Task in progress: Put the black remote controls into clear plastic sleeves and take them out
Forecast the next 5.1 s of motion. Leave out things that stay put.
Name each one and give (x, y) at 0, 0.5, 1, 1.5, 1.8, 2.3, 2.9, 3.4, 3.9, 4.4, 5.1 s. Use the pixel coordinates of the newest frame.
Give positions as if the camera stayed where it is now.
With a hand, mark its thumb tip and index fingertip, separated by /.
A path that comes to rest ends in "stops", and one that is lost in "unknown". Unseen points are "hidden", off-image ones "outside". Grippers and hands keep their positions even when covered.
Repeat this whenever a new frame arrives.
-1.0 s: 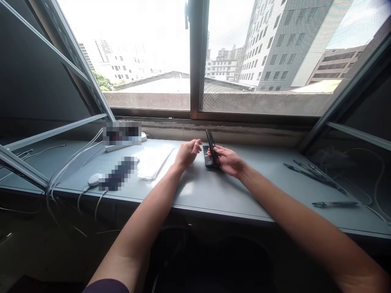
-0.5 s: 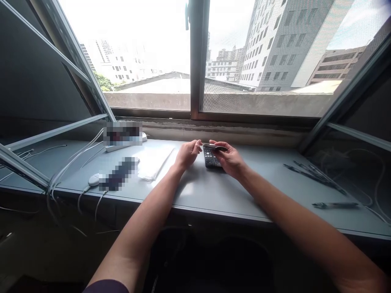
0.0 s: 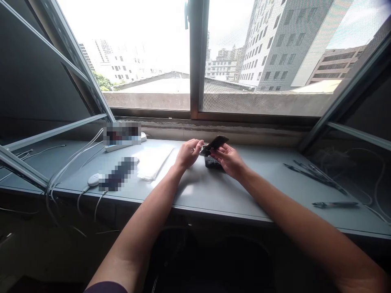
black remote control: (216, 144) (204, 148) (201, 152) (199, 156) (200, 157) (200, 159) (200, 159) (200, 159) hidden hidden hidden
black remote control: hidden hidden hidden hidden hidden (186, 144) (196, 144) (205, 152) (204, 158) (206, 160) (209, 162)
clear plastic sleeve: hidden hidden hidden hidden hidden (186, 143) (197, 147) (206, 156) (205, 161) (204, 158) (203, 150)
left hand: (203, 142)/(205, 147) (204, 142)/(199, 133) (197, 140)/(197, 143) (194, 151)/(194, 148) (193, 153)/(192, 148) (192, 142)/(187, 136) (200, 140)/(197, 133) (197, 132)/(205, 138) (194, 133)/(199, 139) (197, 135)/(204, 141) (201, 136)/(205, 144)
right hand: (211, 150)/(213, 144) (207, 152)/(207, 141) (202, 162)/(198, 154) (199, 168)/(195, 163) (200, 170)/(196, 166) (203, 162)/(199, 158) (205, 155)/(202, 155) (203, 159)/(204, 161) (201, 165)/(202, 164) stops

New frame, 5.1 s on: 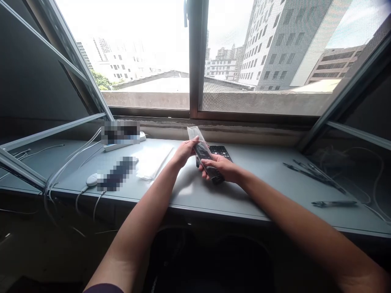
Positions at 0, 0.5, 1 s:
clear plastic sleeve: (203, 150) (200, 146) (194, 141)

